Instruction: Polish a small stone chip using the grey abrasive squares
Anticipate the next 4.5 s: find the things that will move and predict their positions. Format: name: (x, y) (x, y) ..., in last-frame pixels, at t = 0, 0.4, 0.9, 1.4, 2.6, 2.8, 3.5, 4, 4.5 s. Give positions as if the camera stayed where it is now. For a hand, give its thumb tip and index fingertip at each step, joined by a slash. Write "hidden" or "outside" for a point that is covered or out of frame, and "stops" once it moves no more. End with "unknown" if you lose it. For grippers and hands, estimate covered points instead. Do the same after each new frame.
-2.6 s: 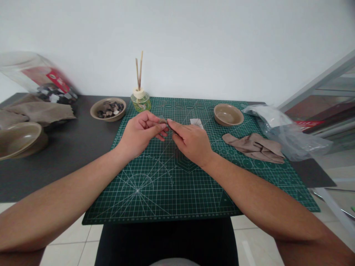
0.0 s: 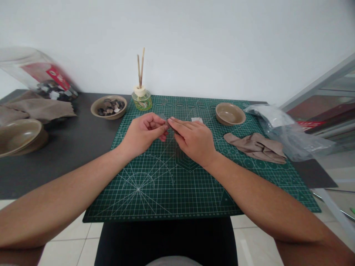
grey-brown abrasive sheet: (172, 131) (171, 132) (172, 129) (176, 133) (181, 129) (181, 130) (181, 130) (180, 132) (179, 134)
left hand: (171, 128)/(164, 125) (172, 132)/(164, 128) (170, 128)/(164, 126) (172, 130)/(167, 129) (173, 135)/(167, 130) (173, 135)/(167, 132) (173, 135)/(170, 130) (173, 134)/(171, 129) (169, 129)/(166, 122)
right hand: (175, 130)/(165, 121) (173, 133)/(163, 123) (176, 132)/(167, 124) (174, 132)/(171, 133) (172, 130)/(172, 127) (171, 131)/(172, 131) (172, 129)/(172, 131) (174, 131)/(171, 132) (173, 133)/(174, 131)

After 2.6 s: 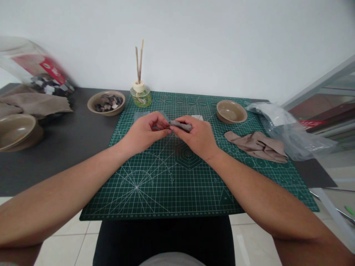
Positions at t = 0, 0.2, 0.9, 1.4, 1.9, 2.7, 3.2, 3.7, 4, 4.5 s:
small stone chip: (169, 129) (169, 130) (170, 129) (170, 128) (167, 121) (169, 129) (176, 129) (174, 139) stops
grey-brown abrasive sheet: (181, 126) (181, 128) (181, 128) (180, 129) (178, 132) (175, 144) (176, 146) (171, 144) stops
left hand: (173, 132)/(166, 127) (173, 133)/(166, 129) (172, 132)/(170, 127) (173, 132)/(170, 126) (168, 127)/(165, 119) (172, 133)/(166, 127) (171, 145)/(172, 132) (167, 143)/(168, 141) (169, 147)/(170, 138) (171, 147)/(170, 138)
right hand: (171, 127)/(172, 125) (170, 128)/(171, 128) (171, 126)/(172, 128) (173, 129)/(171, 130) (172, 130)/(173, 128) (167, 132)/(170, 128) (176, 132)/(176, 131) (172, 144)/(172, 142) (172, 146)/(170, 141) (174, 143)/(172, 139)

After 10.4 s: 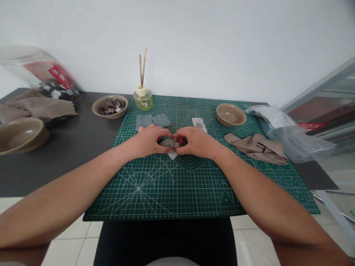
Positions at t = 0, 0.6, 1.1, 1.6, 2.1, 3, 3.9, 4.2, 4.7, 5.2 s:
small stone chip: (177, 145) (175, 145) (174, 145) (174, 141) (173, 141) (169, 141) (165, 126) (165, 127) stops
grey-brown abrasive sheet: (172, 147) (171, 147) (172, 147) (172, 147) (174, 147) (171, 147) (178, 130) stops
left hand: (173, 151)/(171, 141) (173, 150)/(171, 141) (173, 150)/(171, 141) (173, 151)/(169, 143) (170, 143)/(175, 140) (169, 143)/(166, 143) (168, 129)/(162, 129) (167, 129)/(158, 133) (170, 132)/(166, 125) (170, 132)/(164, 127)
right hand: (177, 150)/(177, 146) (173, 150)/(175, 146) (174, 149)/(174, 146) (174, 145)/(172, 140) (182, 138)/(179, 135) (171, 148)/(175, 140) (175, 135)/(177, 125) (175, 135)/(176, 134) (172, 132)/(164, 128) (174, 132)/(161, 128)

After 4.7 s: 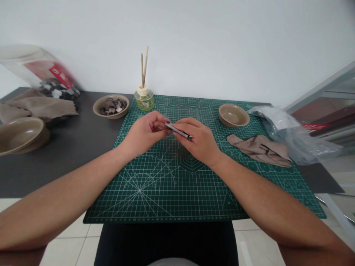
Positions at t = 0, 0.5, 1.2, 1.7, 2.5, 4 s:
grey-brown abrasive sheet: (179, 132) (179, 133) (193, 112) (182, 114) (180, 125) (186, 125)
left hand: (172, 133)/(167, 126) (172, 133)/(166, 128) (167, 125)/(161, 123) (168, 128)/(162, 125) (168, 130)/(162, 128) (163, 127)/(155, 119)
right hand: (174, 133)/(166, 129) (176, 133)/(163, 129) (197, 109)/(195, 108) (188, 118)/(187, 112) (191, 128)/(186, 128) (182, 132)/(185, 120)

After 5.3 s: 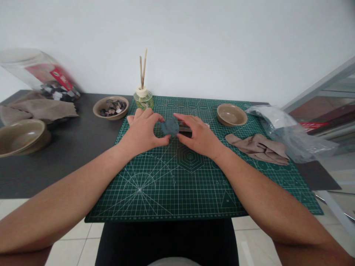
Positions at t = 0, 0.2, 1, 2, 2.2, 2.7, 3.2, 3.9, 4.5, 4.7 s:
blue-grey abrasive square: (170, 126) (170, 134) (174, 130) (182, 127) (183, 125) (182, 128) (178, 133) (175, 130) (175, 131) (173, 134)
left hand: (168, 136)/(162, 123) (166, 132)/(163, 128) (162, 122)/(165, 129) (169, 129)/(165, 124) (169, 129)/(164, 122) (173, 132)/(169, 130) (174, 135)/(168, 129) (175, 132)/(166, 129) (173, 132)/(167, 130) (170, 133)/(167, 131)
right hand: (179, 135)/(172, 117) (180, 139)/(168, 128) (176, 133)/(180, 134) (178, 128)/(181, 130) (181, 128)/(178, 123) (179, 128)/(170, 123) (177, 135)/(165, 127) (179, 133)/(166, 121) (177, 133)/(165, 123) (176, 134)/(163, 123)

